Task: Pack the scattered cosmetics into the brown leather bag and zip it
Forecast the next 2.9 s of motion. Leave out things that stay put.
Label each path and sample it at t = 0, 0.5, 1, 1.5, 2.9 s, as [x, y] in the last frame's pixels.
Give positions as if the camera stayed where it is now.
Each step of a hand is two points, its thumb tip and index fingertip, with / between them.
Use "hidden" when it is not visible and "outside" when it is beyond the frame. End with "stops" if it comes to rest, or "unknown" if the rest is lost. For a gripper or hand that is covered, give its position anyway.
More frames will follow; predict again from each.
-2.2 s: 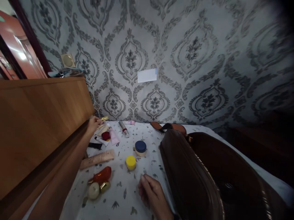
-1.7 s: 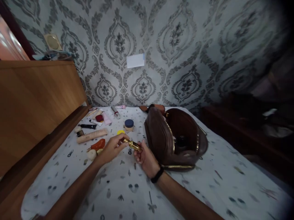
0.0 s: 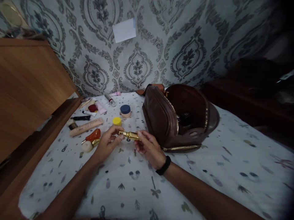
gold lipstick tube: [129, 135] [128, 136] [129, 135] [129, 135] [189, 73]
left hand: [123, 135]/[123, 132] [124, 134]/[123, 134] [123, 134]/[123, 133] [124, 135]/[125, 132] [130, 146]/[132, 144]
right hand: [138, 131]/[136, 136] [137, 132]/[135, 136] [138, 131]/[136, 136] [138, 131]/[137, 137] [184, 72]/[186, 61]

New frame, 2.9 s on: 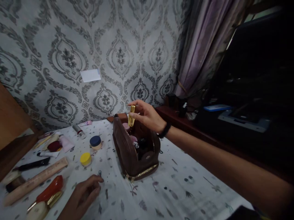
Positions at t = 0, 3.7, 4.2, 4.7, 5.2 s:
left hand: [98, 187]/[102, 182] [105, 191]/[105, 195] unknown
right hand: [128, 115]/[129, 108] [112, 141]/[110, 143] [85, 166]/[85, 172] [88, 168]/[90, 173] [88, 168]/[91, 174]

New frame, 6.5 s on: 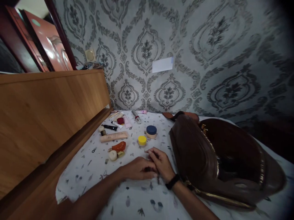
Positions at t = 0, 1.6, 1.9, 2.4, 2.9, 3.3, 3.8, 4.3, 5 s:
black tube with silver cap: [110, 128] [116, 126] [126, 125] [143, 146] [144, 148] [144, 145] [144, 142] [158, 120] [248, 130]
left hand: [159, 177]/[155, 178] [113, 127]/[115, 125] [124, 130]/[125, 123] [141, 150]/[143, 142] [142, 152]/[140, 146] [137, 139]/[132, 141] [139, 138]/[134, 135] [149, 115]/[143, 111] [239, 122]/[243, 122]
right hand: [147, 151]/[146, 155] [147, 152]/[147, 156] [147, 151]/[147, 155] [149, 148]/[147, 149] [155, 148]/[152, 145] [157, 147]/[152, 144] [162, 144]/[153, 149] [164, 141]/[151, 147] [162, 141]/[149, 147]

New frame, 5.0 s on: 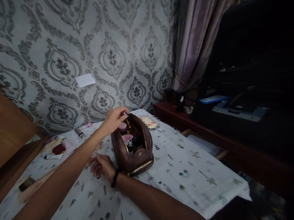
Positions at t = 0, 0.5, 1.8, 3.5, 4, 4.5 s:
left hand: [126, 116]/[128, 114] [130, 119]/[132, 116] [128, 121]/[132, 119] [55, 144]/[53, 143] unknown
right hand: [97, 150]/[90, 162] [96, 152]/[90, 163] [95, 154]/[92, 164] [93, 154]/[91, 164] [90, 156]/[88, 164] [80, 165]/[81, 160]

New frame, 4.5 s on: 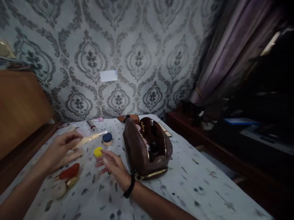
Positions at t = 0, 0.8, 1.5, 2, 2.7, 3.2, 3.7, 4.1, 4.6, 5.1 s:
slim beige tube with silver cap: hidden [179, 137] [174, 138] [191, 149] [176, 161] [156, 174] [148, 155] [160, 136] [163, 133] [159, 133]
right hand: [105, 158]/[100, 153] [163, 139]/[168, 131] [164, 141]/[165, 136] [175, 129]/[172, 134] [166, 159]/[160, 145] [153, 176]/[146, 165] [159, 178]/[150, 177] [136, 195]/[132, 195] [136, 198]/[131, 198] [137, 198]/[132, 199]

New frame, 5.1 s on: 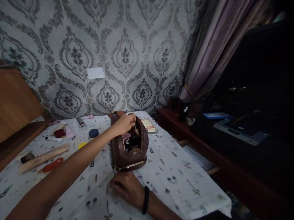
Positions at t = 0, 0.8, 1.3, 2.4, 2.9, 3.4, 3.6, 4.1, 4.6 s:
small foundation bottle with black cap: [27, 158] [27, 158] [27, 158] hidden [33, 153] [42, 150] [42, 149] [33, 141] [33, 141]
right hand: [113, 186]/[108, 187] [114, 186]/[108, 187] [113, 184]/[108, 187] [109, 183]/[107, 185] [108, 183]/[109, 183] [109, 182]/[110, 181] [103, 192]/[102, 187] [53, 207]/[54, 214] [52, 196]/[61, 200]

